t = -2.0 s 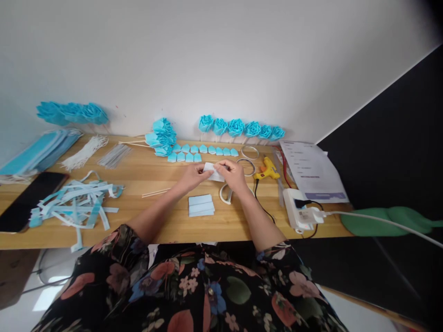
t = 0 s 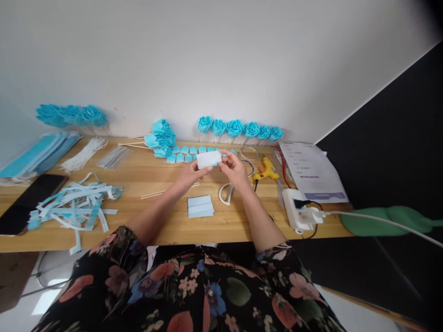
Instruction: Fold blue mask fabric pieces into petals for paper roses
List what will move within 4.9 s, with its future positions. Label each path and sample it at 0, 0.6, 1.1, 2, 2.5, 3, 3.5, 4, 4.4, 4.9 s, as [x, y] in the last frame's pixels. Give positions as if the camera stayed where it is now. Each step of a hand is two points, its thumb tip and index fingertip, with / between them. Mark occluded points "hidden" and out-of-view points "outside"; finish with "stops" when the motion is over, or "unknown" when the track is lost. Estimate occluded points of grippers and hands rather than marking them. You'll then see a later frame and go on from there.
left hand: [213, 167]/[209, 165] [210, 167]/[206, 170] [207, 161]/[205, 168] [205, 159]/[202, 162] [209, 163]/[210, 168] [206, 161]/[204, 167] [210, 162]/[205, 168] stops
right hand: [219, 164]/[218, 152] [215, 166]/[215, 151] [213, 168]/[213, 152] [211, 171]/[210, 153] [212, 169]/[212, 152] [217, 169]/[207, 156] [210, 171]/[205, 173] [209, 170]/[206, 171] [212, 167]/[212, 168] [212, 167]/[212, 168]

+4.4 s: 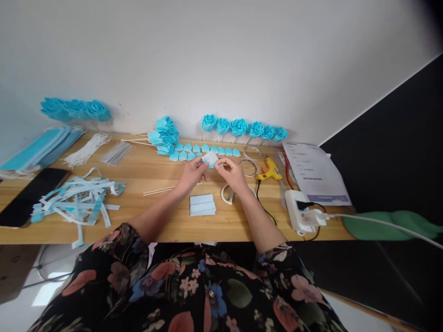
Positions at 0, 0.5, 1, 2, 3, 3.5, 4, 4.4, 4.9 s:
light blue and white mask fabric piece: [210, 159] [210, 159] [209, 159] [209, 159] [214, 158] [217, 163] [216, 169] [213, 170] [211, 171]
left hand: [214, 163]/[212, 160] [213, 163]/[211, 159] [209, 160]/[208, 155] [210, 166]/[210, 154] [215, 165]/[212, 169] stops
right hand: [215, 166]/[216, 166] [215, 166]/[215, 167] [213, 170]/[212, 171] [216, 166]/[214, 167] [217, 164]/[219, 152] [215, 167]/[216, 149] [217, 164]/[217, 160] [217, 165]/[217, 164] [220, 169]/[214, 167]

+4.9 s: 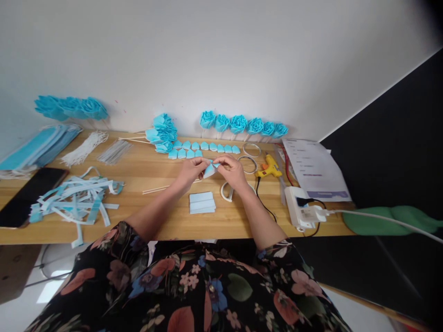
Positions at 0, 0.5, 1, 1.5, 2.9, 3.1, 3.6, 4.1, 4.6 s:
light blue and white mask fabric piece: [210, 169] [207, 169] [208, 167] [209, 167] [218, 160] [216, 161] stops
right hand: [219, 166]/[213, 164] [215, 167]/[209, 161] [213, 165]/[214, 170] [213, 165]/[214, 169] [217, 161]/[223, 168] [216, 162]/[221, 169] [219, 159]/[217, 158] [217, 161]/[216, 162] [217, 161]/[217, 163]

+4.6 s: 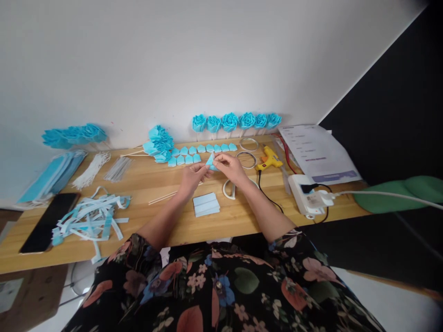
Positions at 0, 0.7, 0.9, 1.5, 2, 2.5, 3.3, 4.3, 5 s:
right hand: [214, 162]/[215, 164] [213, 163]/[213, 165] [213, 161]/[212, 164] [213, 165]/[213, 165] [213, 164]/[212, 159] [214, 163]/[212, 150] [212, 163]/[210, 151] [213, 167]/[208, 155] [215, 167]/[209, 161]

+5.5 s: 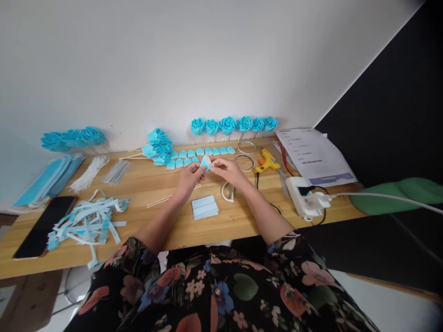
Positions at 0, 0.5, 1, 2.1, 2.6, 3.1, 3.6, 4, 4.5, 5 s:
right hand: [210, 168]/[210, 169] [210, 172]/[208, 170] [209, 170]/[210, 168] [210, 170]/[207, 171] [210, 170]/[210, 160] [210, 171]/[209, 159] [209, 171]/[209, 170] [210, 172]/[209, 154] [209, 173]/[206, 154] [211, 169]/[206, 157]

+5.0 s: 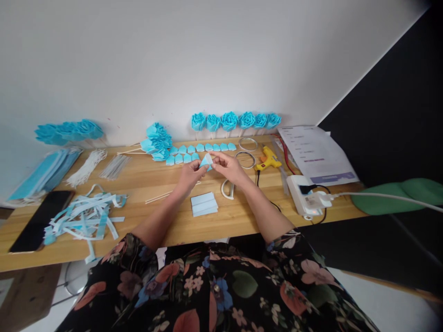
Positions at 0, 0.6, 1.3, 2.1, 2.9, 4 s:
right hand: [211, 166]/[207, 153] [209, 166]/[210, 167] [213, 163]/[205, 166] [216, 156]/[211, 158] [211, 165]/[213, 168] [211, 162]/[213, 169]

